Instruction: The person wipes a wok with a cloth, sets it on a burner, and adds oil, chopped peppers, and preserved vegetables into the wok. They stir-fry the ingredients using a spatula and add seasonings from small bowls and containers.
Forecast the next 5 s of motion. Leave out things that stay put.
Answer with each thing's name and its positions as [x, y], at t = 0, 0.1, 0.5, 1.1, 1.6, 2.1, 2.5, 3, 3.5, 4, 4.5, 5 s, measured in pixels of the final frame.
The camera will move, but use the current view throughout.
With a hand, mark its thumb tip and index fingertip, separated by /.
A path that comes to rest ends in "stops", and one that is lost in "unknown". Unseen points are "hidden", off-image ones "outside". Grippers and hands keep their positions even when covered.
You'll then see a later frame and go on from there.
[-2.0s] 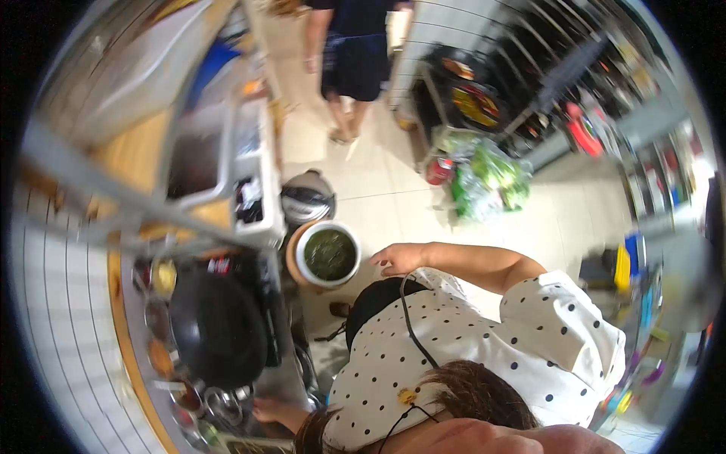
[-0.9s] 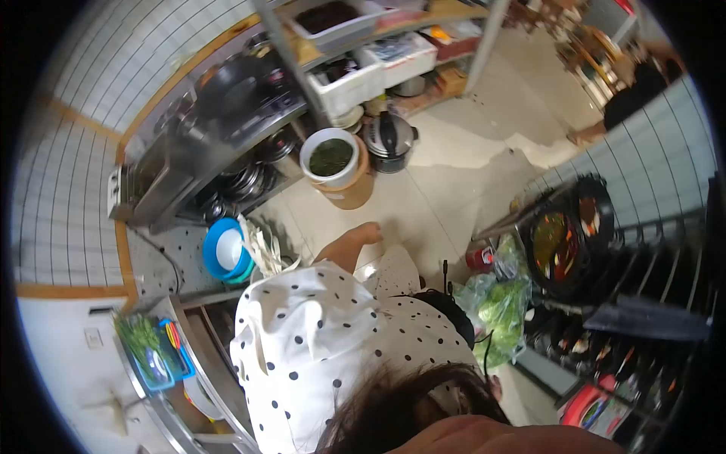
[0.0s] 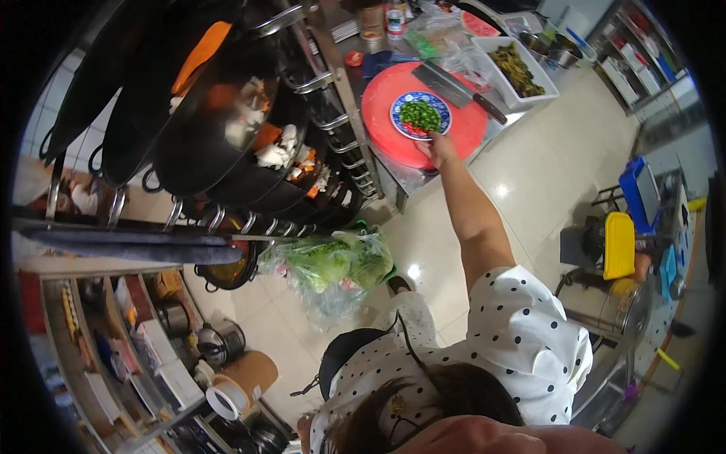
blue and white patterned plate: [421, 117] [420, 116] [427, 176] [217, 418] [172, 450] [175, 450] outside [169, 450] [235, 426] [329, 400] [451, 319] [414, 134]
chopped green and red peppers: [420, 117] [421, 118] [434, 167] [219, 412] [172, 446] [185, 448] [193, 453] stops
left hand: [320, 401]/[312, 396] [320, 412]/[314, 407] [349, 433]/[340, 430] outside [362, 451]/[367, 450] outside outside outside outside [277, 440]/[281, 444] [315, 371]/[315, 360] [345, 212]/[345, 194]
right hand: [430, 132]/[428, 126] [432, 131]/[429, 126] [443, 189]/[438, 178] [225, 422]/[213, 415] [171, 448]/[167, 446] [172, 447]/[167, 447] outside [170, 448]/[170, 448] [237, 429]/[236, 423] [342, 409]/[341, 399] [461, 335]/[460, 324] [427, 146]/[426, 144]

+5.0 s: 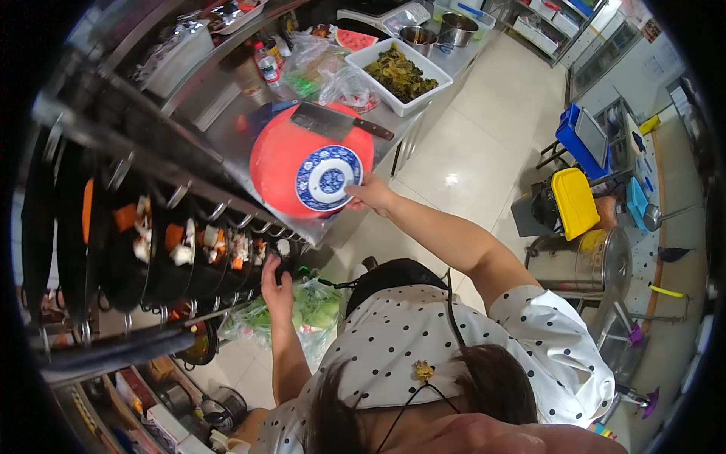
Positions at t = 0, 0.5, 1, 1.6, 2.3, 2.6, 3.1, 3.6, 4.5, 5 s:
blue and white patterned plate: [329, 178] [310, 146] [310, 146] [310, 146] [310, 146] hidden hidden hidden hidden hidden
white rectangular plastic tub: [399, 76] [399, 76] [398, 93] [400, 82] [341, 428] outside outside outside stops
preserved green vegetables: [399, 75] [399, 75] [398, 92] [398, 82] [344, 428] outside outside outside stops
left hand: [284, 275]/[279, 259] [348, 127]/[344, 112] [415, 106]/[421, 120] [431, 115]/[413, 122] outside outside outside outside outside outside
right hand: [345, 188]/[344, 185] [351, 142]/[351, 146] [422, 72]/[424, 75] [443, 73]/[437, 72] [387, 407]/[375, 403] outside outside outside outside outside

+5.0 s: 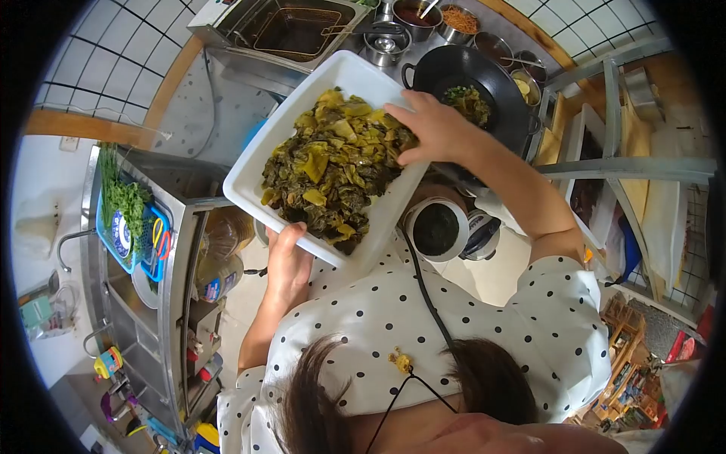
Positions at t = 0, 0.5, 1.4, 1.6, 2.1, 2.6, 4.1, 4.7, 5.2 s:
white rectangular plastic tub: [329, 161] [333, 162] [348, 159] [349, 155] [347, 155] [350, 161] [336, 162] [355, 158] [343, 147]
preserved green vegetables: [331, 168] [328, 170] [350, 172] [349, 165] [338, 160] [345, 164] [325, 173] [340, 175] [350, 164]
left hand: [298, 224]/[287, 207] [297, 233]/[293, 225] [291, 222]/[292, 216] [292, 223]/[295, 211] [294, 222]/[294, 215] [294, 221]/[296, 212] [292, 229]/[286, 211] [293, 230]/[294, 218] [283, 217]/[284, 204]
right hand: [408, 154]/[392, 105] [385, 177]/[357, 140] [541, 89]/[540, 65] [533, 77]/[532, 60] [483, 102]/[484, 84] [440, 125]/[423, 112] [365, 147]/[342, 96] [374, 155]/[352, 126] [523, 68]/[534, 35]

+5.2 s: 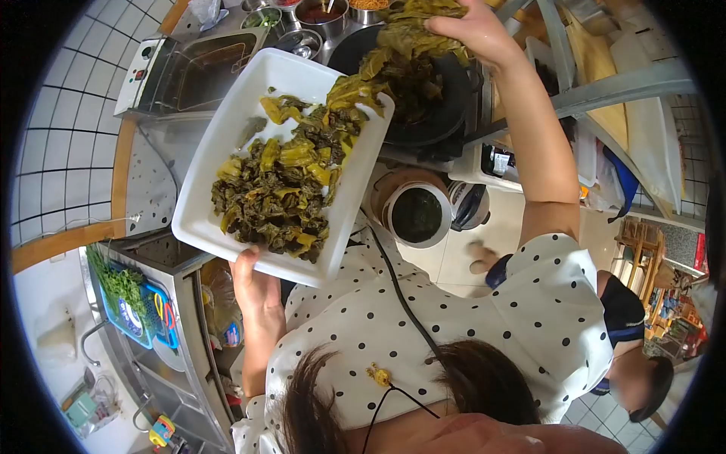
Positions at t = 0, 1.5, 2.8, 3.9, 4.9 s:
white rectangular plastic tub: [284, 167] [271, 180] [269, 156] [233, 172] [275, 188]
preserved green vegetables: [286, 182] [276, 193] [297, 88] [381, 87] [252, 224]
left hand: [250, 252]/[249, 239] [254, 253]/[238, 230] [249, 225]/[243, 207] [214, 250]/[217, 236] [264, 260]/[251, 226]
right hand: [425, 19]/outside [336, 162]/[292, 129] [290, 85]/[267, 51] [407, 102]/[391, 69] [263, 239]/[215, 228]

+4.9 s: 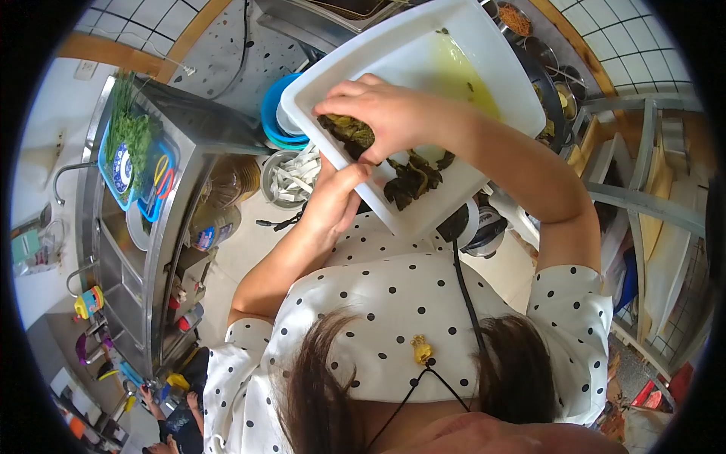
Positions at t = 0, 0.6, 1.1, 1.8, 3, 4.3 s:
white rectangular plastic tub: [414, 113] [411, 94] [368, 79] [364, 99] [375, 109] [361, 101]
preserved green vegetables: [349, 133] [430, 52] [522, 105] stops
left hand: [364, 170]/[354, 133] [362, 150]/[338, 112] [320, 135]/[309, 111] [335, 148]/[304, 112] [339, 171]/[315, 129] [317, 164]/[301, 136]
right hand: [366, 151]/[325, 109] [450, 75]/[433, 41] [524, 92]/[527, 68] [402, 139]/[380, 122] [357, 121]/[339, 109] [518, 60]/[517, 50]

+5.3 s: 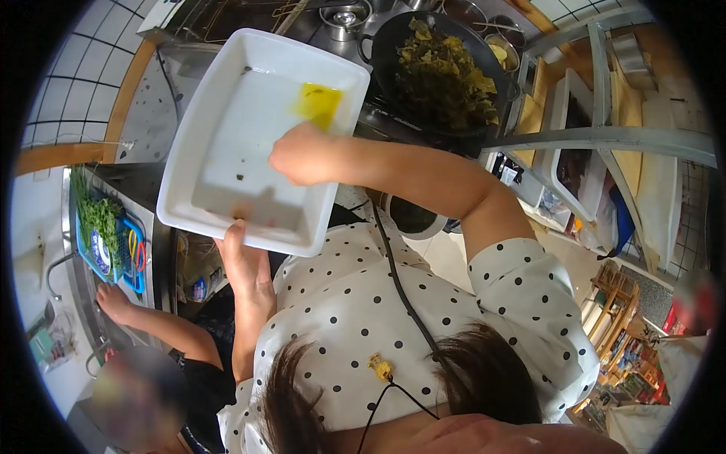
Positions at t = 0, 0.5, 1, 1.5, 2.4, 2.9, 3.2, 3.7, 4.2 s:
white rectangular plastic tub: [264, 142] [246, 155] [257, 200] [224, 150] [195, 243] [217, 260] [226, 268] [219, 295] [203, 283]
steel pot of red sauce with spoon: outside outside outside outside outside outside [179, 93] [133, 203] hidden
left hand: [237, 223]/[229, 200] [232, 238]/[214, 212] [238, 286]/[231, 262] [201, 254]/[198, 229] [225, 322]/[213, 300] [242, 317]/[238, 303] [245, 312]/[237, 305] [241, 327]/[234, 313] [247, 320]/[239, 305]
right hand: [295, 168]/[296, 165] [420, 58]/[418, 54] [393, 53]/[393, 60] [389, 9]/outside [377, 6]/[377, 7] outside [206, 79]/[207, 68] [138, 197]/[136, 188] [175, 230]/[159, 199]

